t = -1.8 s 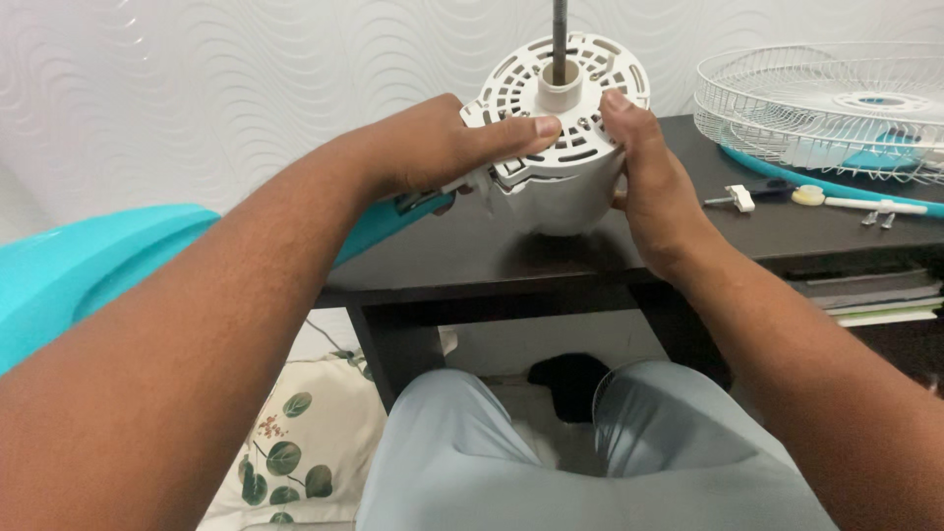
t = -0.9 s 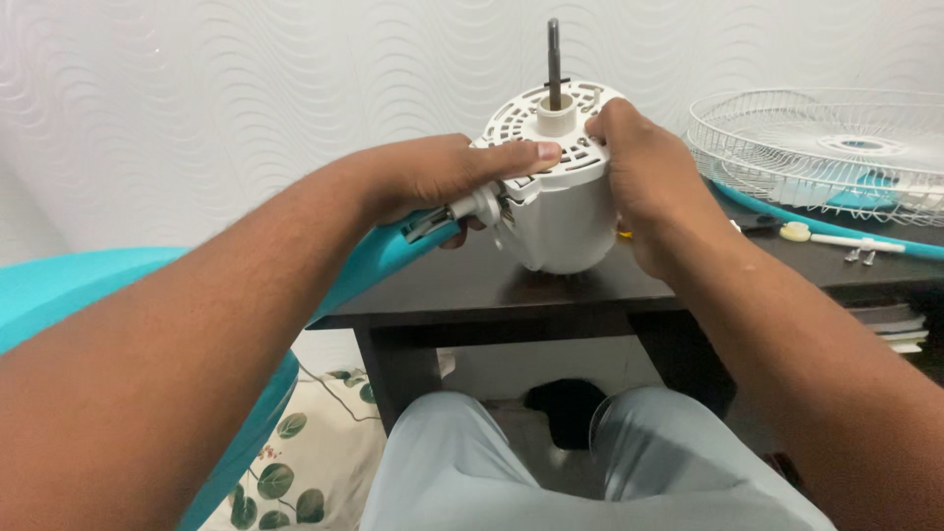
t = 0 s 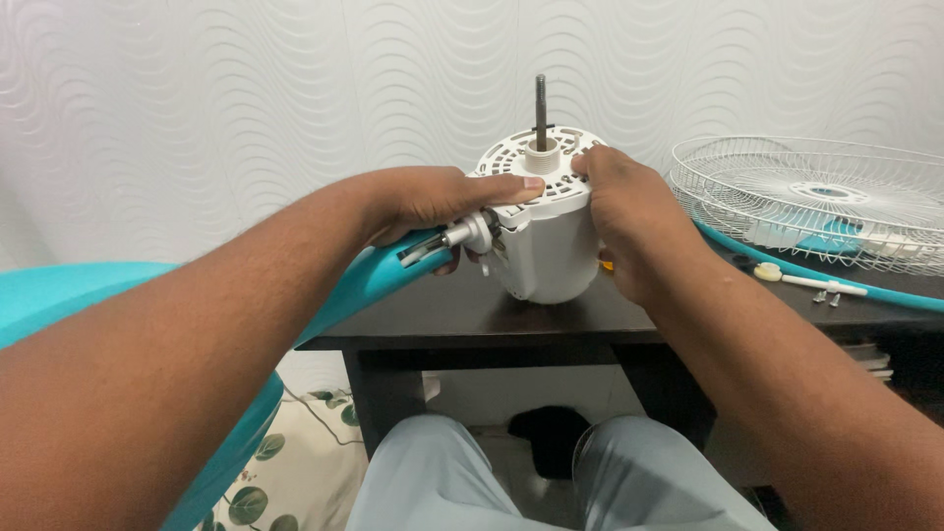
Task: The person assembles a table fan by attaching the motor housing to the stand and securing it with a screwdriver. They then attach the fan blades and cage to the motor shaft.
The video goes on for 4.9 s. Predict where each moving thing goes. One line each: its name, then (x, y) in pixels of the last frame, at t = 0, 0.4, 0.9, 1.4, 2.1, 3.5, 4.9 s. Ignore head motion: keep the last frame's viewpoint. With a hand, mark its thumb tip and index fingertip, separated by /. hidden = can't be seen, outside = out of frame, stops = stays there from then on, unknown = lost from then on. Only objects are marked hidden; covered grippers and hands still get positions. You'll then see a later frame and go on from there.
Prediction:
white fan motor housing: (546, 224) (545, 219) (540, 222) (548, 210) (550, 209) (548, 200) (550, 210)
turquoise fan stand with base: (327, 307) (332, 316) (327, 314) (304, 330) (323, 323) (374, 329) (341, 352)
left hand: (539, 181)/(495, 243) (534, 164)/(501, 238) (531, 159)/(501, 233) (534, 156)/(506, 229) (542, 167)/(507, 221) (552, 164)/(529, 226) (520, 127)/(524, 212)
right hand: (585, 158)/(580, 174) (569, 140)/(579, 154) (576, 134)/(565, 166) (515, 226)/(595, 150) (521, 209)/(609, 143) (528, 196)/(583, 141) (572, 151)/(597, 154)

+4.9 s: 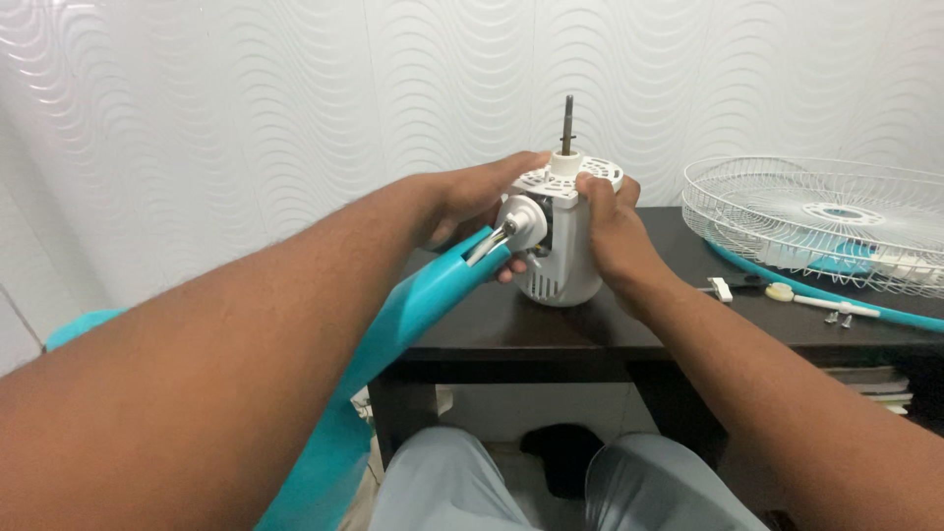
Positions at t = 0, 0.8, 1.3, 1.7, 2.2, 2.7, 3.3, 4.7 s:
turquoise fan stand with base: (366, 361) (445, 430) (450, 432) (452, 438) (436, 439) (448, 463) (440, 446) (341, 392)
left hand: (540, 156)/(542, 234) (522, 178)/(544, 249) (514, 173)/(538, 253) (508, 176)/(536, 272) (526, 261)/(509, 290) (526, 310)/(479, 279) (526, 327)/(488, 269) (280, 319)/(375, 315)
right hand: (589, 178)/(612, 181) (597, 179)/(573, 199) (598, 177)/(578, 192) (591, 177)/(583, 189) (589, 178)/(595, 176) (590, 179)/(602, 176) (596, 178)/(609, 175) (617, 157)/(633, 153)

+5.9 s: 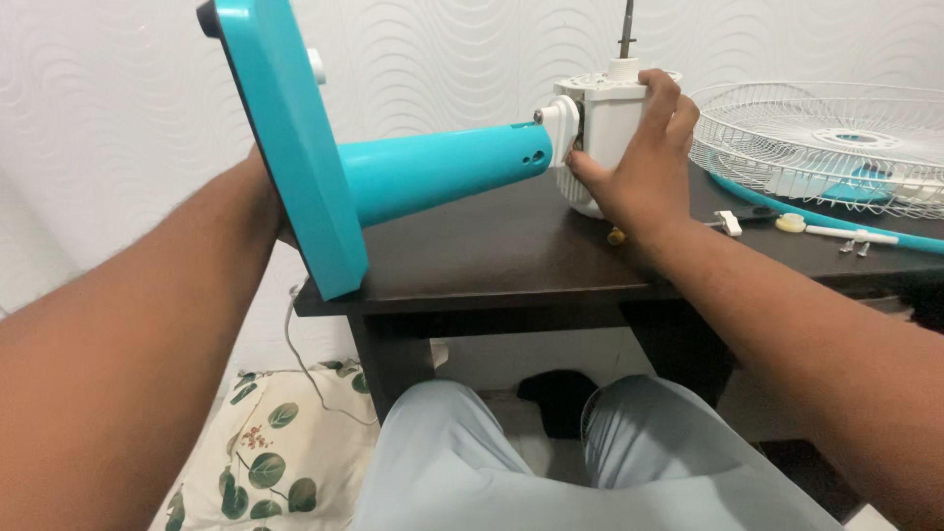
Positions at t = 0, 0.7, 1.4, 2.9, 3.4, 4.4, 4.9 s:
turquoise fan stand with base: (361, 180) (359, 182) (363, 194) (312, 160) (313, 163) (307, 154) (299, 152)
left hand: (317, 75)/(323, 118) (371, 67)/(357, 100) (459, 68)/(423, 76) (529, 189)/(506, 164) (526, 189)/(503, 161) (529, 189)/(506, 160) (530, 181)/(506, 150)
right hand: (571, 164)/(646, 71) (574, 182)/(651, 73) (573, 183)/(659, 70) (572, 187)/(663, 75) (572, 187)/(664, 71) (574, 184)/(664, 70) (581, 177)/(669, 74)

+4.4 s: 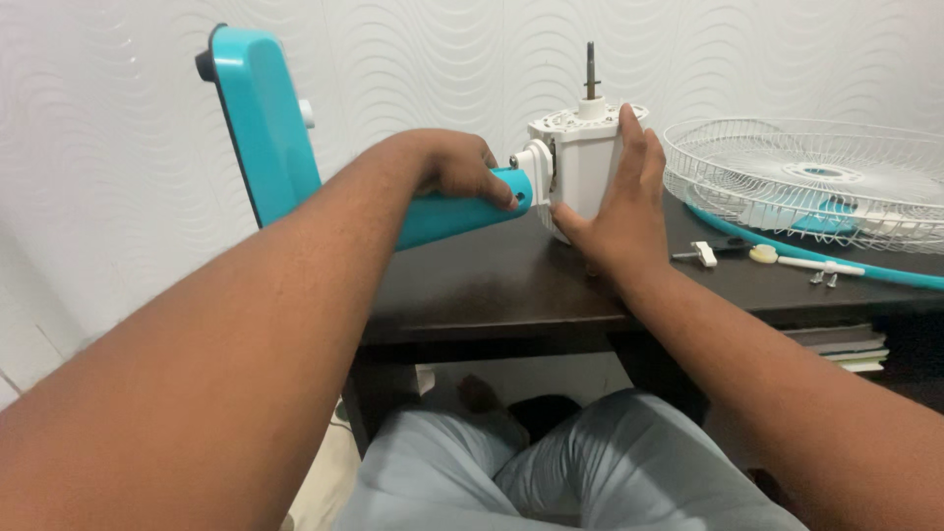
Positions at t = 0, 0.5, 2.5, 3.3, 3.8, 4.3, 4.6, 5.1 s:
turquoise fan stand with base: (298, 180) (290, 179) (273, 189) (308, 187) (312, 189) (304, 186) (303, 185) (298, 179)
left hand: (510, 212)/(489, 185) (512, 204)/(489, 175) (509, 215)/(481, 167) (520, 229)/(500, 188) (525, 228)/(500, 186) (519, 222)/(495, 183) stops
right hand: (554, 207)/(631, 104) (560, 201)/(635, 108) (681, 179)/(694, 166) (813, 245)/(824, 234) (745, 253)/(762, 245) (709, 264)/(719, 264) (699, 270)/(720, 266) (703, 272)/(716, 249)

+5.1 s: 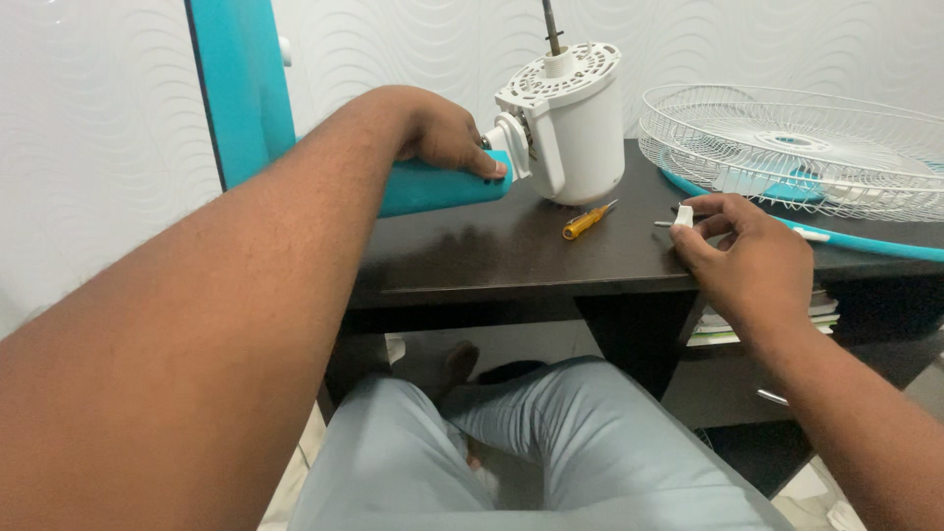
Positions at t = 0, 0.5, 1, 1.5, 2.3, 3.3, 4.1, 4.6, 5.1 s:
turquoise fan stand with base: (271, 136) (273, 135) (271, 141) (272, 145) (272, 146) (273, 146) (274, 148) (275, 149) (278, 155)
right hand: (677, 235)/(691, 213) (678, 231)/(692, 202) (669, 235)/(708, 209) (651, 301)/(702, 246) (646, 323)/(700, 246) (659, 319)/(686, 244) (656, 335)/(688, 249) stops

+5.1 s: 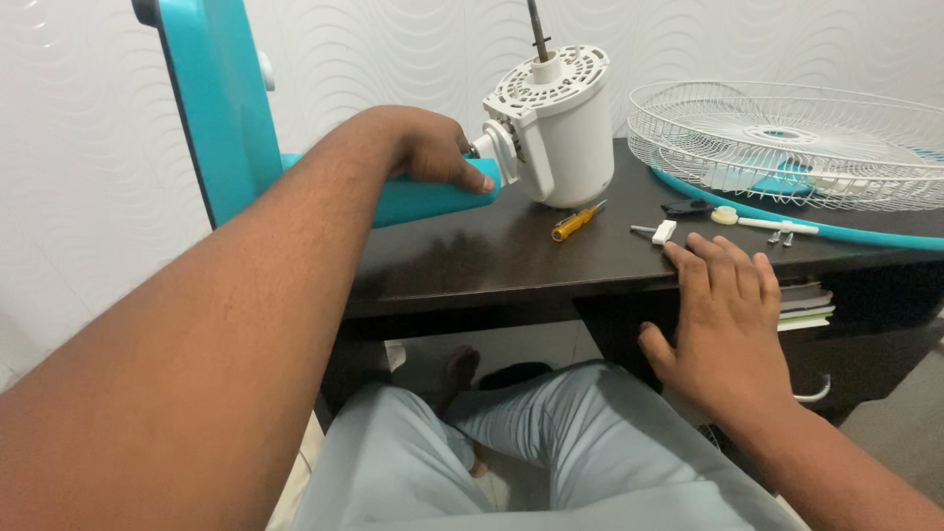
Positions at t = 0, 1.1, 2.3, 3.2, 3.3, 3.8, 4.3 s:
yellow screwdriver: (577, 223) (577, 223) (577, 223) (577, 223) (577, 223) (599, 244) (536, 206)
left hand: (487, 196)/(460, 154) (489, 196)/(462, 152) (488, 197)/(462, 153) (490, 191)/(460, 155) (497, 173)/(461, 153) (507, 152)/(466, 158) (502, 147)/(461, 157)
right hand: (647, 332)/(677, 244) (649, 334)/(678, 244) (681, 279)/(692, 234) (655, 256)/(673, 213) (630, 242)/(648, 205) (583, 254)/(596, 231) (547, 190)/(561, 233)

